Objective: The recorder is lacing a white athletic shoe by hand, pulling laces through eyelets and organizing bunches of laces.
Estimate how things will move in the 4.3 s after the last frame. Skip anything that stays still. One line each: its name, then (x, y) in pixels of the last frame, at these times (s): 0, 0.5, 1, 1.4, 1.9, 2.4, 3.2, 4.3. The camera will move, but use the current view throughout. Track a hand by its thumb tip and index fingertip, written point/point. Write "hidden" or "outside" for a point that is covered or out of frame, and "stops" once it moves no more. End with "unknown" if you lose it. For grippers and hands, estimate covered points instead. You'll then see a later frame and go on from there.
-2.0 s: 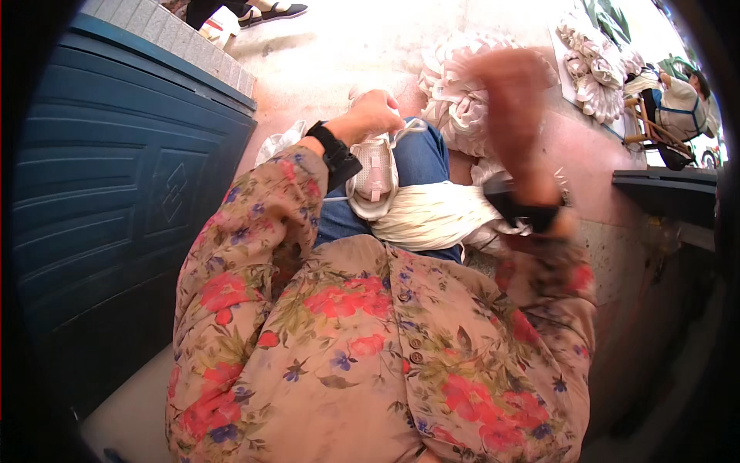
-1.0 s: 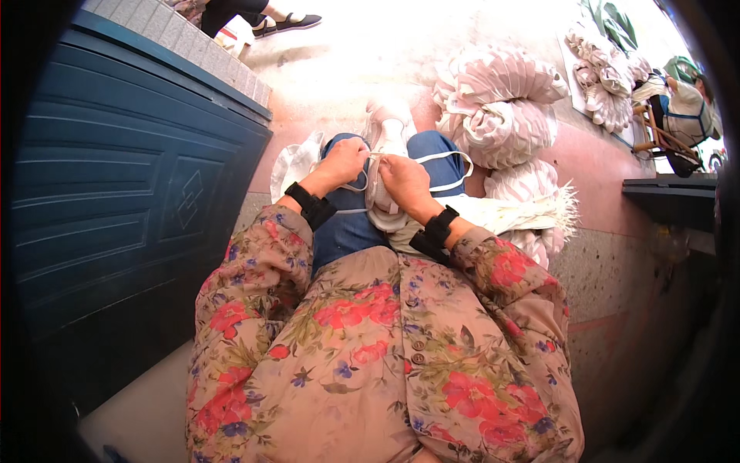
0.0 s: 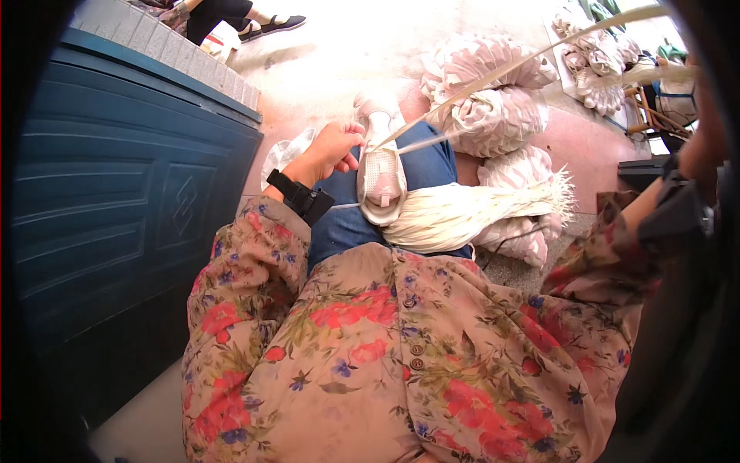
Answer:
white flat shoelace: (393, 141) (386, 145) (373, 156) (374, 157) (369, 151) (373, 161) (373, 156) (383, 144)
left hand: (353, 142)/(357, 141) (322, 126)/(324, 135) (249, 131)/(264, 135) (353, 169)/(353, 168) (345, 165)/(342, 165) (355, 178)/(355, 178) (355, 178)/(351, 170) (372, 150)/(367, 144)

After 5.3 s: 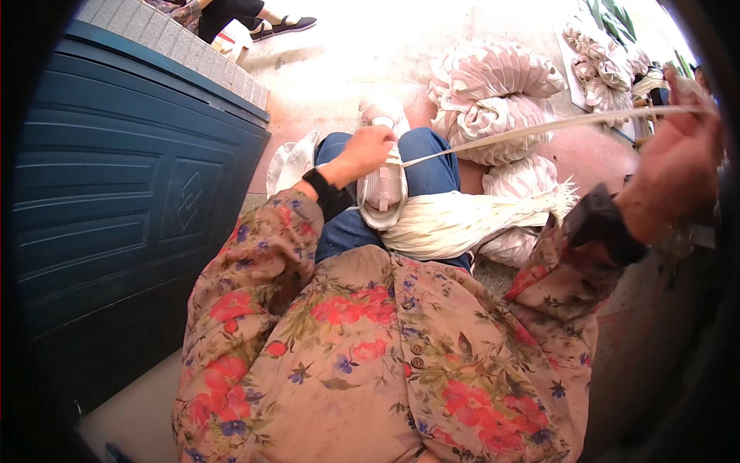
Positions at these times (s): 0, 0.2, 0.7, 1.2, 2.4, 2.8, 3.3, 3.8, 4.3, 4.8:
white and pink athletic shoe: (383, 171) (379, 165) (376, 158) (378, 167) (382, 166) (379, 164) (383, 166) (382, 167) (381, 152) (377, 170)
white flat shoelace: (412, 161) (388, 165) (377, 160) (387, 160) (371, 167) (381, 161) (382, 162) (382, 163) (384, 163) (389, 169)
left hand: (387, 147)/(388, 143) (353, 155)/(358, 140) (355, 154)/(354, 139) (358, 154)/(359, 142) (170, 105)/(180, 105) (368, 167)/(367, 166) (368, 179)/(362, 179) (381, 175)/(380, 177) (388, 178)/(386, 168) (386, 134)/(390, 139)
right hand: (684, 93)/(673, 73) (502, 88)/(496, 106) (371, 175)/(373, 172) (634, 136)/(633, 149) (412, 169)/(413, 167) (400, 185)/(409, 187) (405, 185)/(410, 185) (394, 180)/(393, 166) (393, 172)/(394, 163) (427, 124)/(422, 131)

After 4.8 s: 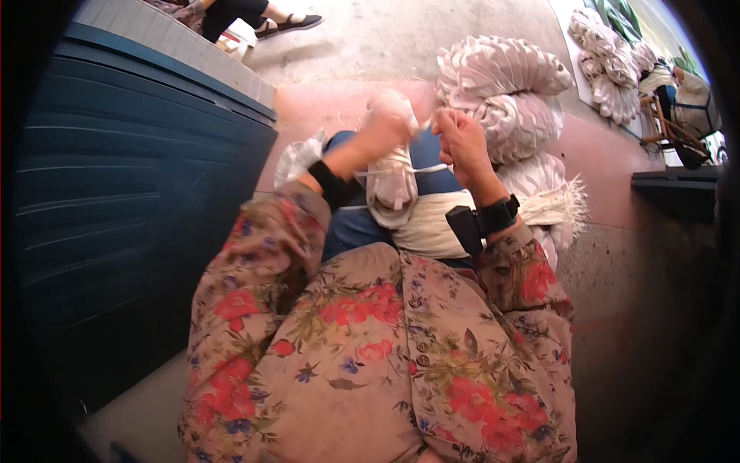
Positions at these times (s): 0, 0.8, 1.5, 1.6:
white flat shoelace: (402, 164) (380, 145) (388, 154) (389, 155)
left hand: (400, 129)/(404, 135) (250, 28)/(258, 21) (379, 161)/(377, 139) (381, 162)/(377, 140)
right hand: (442, 120)/(437, 127) (404, 164)/(409, 167) (399, 163)/(396, 158) (398, 163)/(395, 158)

